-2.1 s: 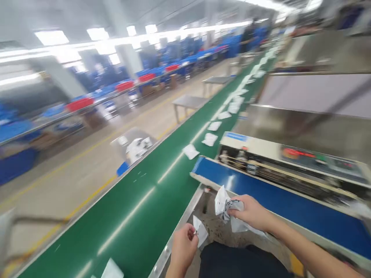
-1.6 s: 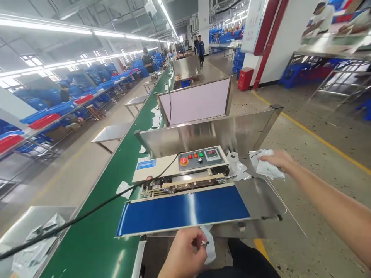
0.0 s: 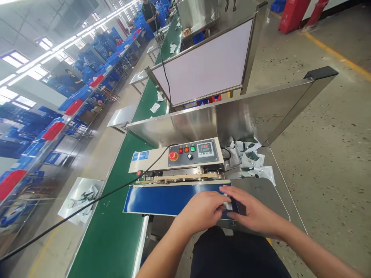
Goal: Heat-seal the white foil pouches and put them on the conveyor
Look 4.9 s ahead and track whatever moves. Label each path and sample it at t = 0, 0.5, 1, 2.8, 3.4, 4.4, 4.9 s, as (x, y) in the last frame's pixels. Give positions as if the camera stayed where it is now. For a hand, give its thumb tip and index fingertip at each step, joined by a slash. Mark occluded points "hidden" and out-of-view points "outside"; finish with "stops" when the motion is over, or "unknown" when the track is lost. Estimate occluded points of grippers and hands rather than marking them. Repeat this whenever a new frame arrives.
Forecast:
white foil pouch: (228, 204) (228, 203) (226, 192) (132, 191) hidden hidden hidden
white foil pouch: hidden hidden hidden (186, 195) (120, 185) stops
white foil pouch: hidden hidden hidden (249, 164) (242, 192) (189, 190) (189, 190)
left hand: (218, 209)/(233, 207) (221, 198)/(224, 198) (219, 180)/(220, 189) (192, 194)/(194, 192) (235, 186)/(241, 188) (216, 193)/(220, 193) (243, 181)/(240, 173)
right hand: (230, 209)/(223, 194) (236, 205)/(234, 206) (233, 185)/(233, 191) (254, 156)/(257, 159) (252, 193)/(251, 191) (253, 155)/(255, 157) (251, 159)/(253, 162)

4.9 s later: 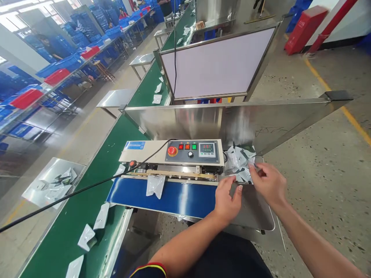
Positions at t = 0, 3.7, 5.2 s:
white foil pouch: hidden (109, 219) (206, 216)
white foil pouch: hidden (114, 218) (213, 229)
bunch of white foil pouches: hidden (97, 196) (249, 164)
left hand: (241, 186)/(238, 178) (112, 224)/(112, 223) (213, 232)/(207, 223)
right hand: (250, 165)/(250, 168) (108, 197)/(112, 192) (250, 154)/(248, 165)

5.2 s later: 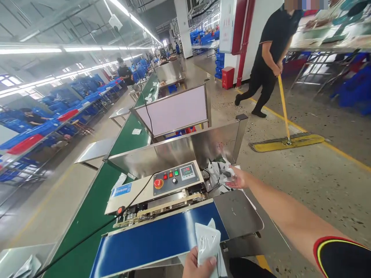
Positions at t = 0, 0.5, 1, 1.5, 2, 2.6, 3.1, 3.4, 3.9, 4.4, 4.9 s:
white foil pouch: (206, 242) (205, 225) (207, 220) (206, 220) (209, 220) (217, 226) (207, 240) (201, 244) (197, 229) (180, 224) (81, 258)
white foil pouch: (217, 255) (217, 244) (215, 240) (216, 241) (217, 244) (227, 221) (243, 234) (235, 230) (239, 219) (221, 211) (211, 219)
left hand: (215, 256)/(210, 252) (214, 241)/(210, 239) (213, 234)/(208, 234) (213, 233)/(207, 233) (216, 233)/(210, 233) (215, 223)/(221, 229) (216, 226)/(217, 235) (217, 225)/(217, 228) (212, 211)/(217, 225) (197, 207)/(202, 215) (208, 222)/(213, 221)

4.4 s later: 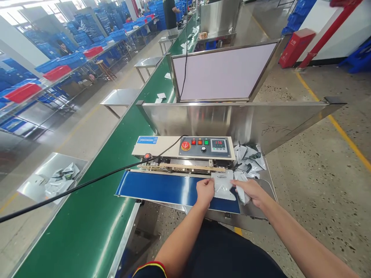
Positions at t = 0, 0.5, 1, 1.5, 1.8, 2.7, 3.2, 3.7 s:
white foil pouch: (223, 185) (138, 179) (138, 179) (138, 179) (138, 179) hidden hidden hidden
white foil pouch: (242, 188) (235, 191) (243, 194) (220, 185) (198, 184) (198, 184) (198, 184) hidden
white foil pouch: hidden hidden hidden hidden (242, 159) (249, 183) (240, 186) (208, 184)
left hand: (215, 177)/(216, 184) (228, 192)/(230, 192) (231, 181)/(230, 194) (211, 177)/(213, 182) (185, 184)/(184, 183) (246, 186)/(249, 188) (233, 176)/(232, 189) (198, 182)/(195, 180)
right hand: (230, 182)/(234, 183) (239, 190)/(237, 178) (249, 188)/(250, 192) (229, 179)/(231, 181) (239, 155)/(242, 159) (263, 189)/(259, 187) (249, 183)/(249, 188) unknown

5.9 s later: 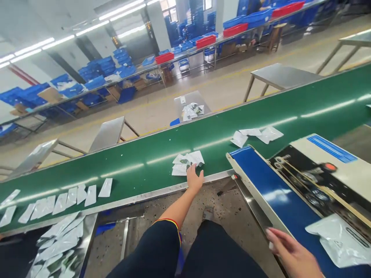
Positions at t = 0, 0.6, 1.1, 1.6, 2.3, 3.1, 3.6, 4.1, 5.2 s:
bunch of white and green foil pouches: (188, 162) (191, 160) (198, 159) (199, 159) (190, 105) (194, 104) stops
left hand: (201, 171)/(196, 163) (191, 175)/(190, 161) (195, 171)/(197, 163) (202, 169)/(203, 162) (188, 110)/(190, 105) (189, 129)/(189, 122) unknown
right hand: (270, 232)/(269, 232) (200, 172)/(196, 160) (207, 169)/(202, 164) unknown

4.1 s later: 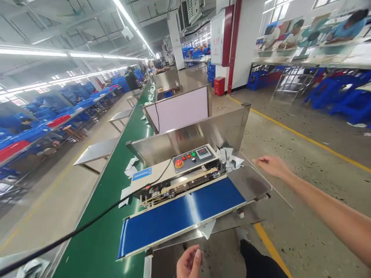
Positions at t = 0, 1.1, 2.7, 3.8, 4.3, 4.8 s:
white foil pouch: hidden (244, 183) (184, 194) (184, 194) hidden hidden
white foil pouch: hidden hidden (240, 166) (203, 186) (181, 195) (181, 195)
white foil pouch: hidden hidden hidden (236, 163) (245, 168) (245, 193)
right hand: (252, 160)/(256, 165) (248, 179)/(247, 181) (245, 162)/(246, 165) (238, 154)/(243, 155) (243, 161)/(250, 169) (251, 193)/(241, 190)

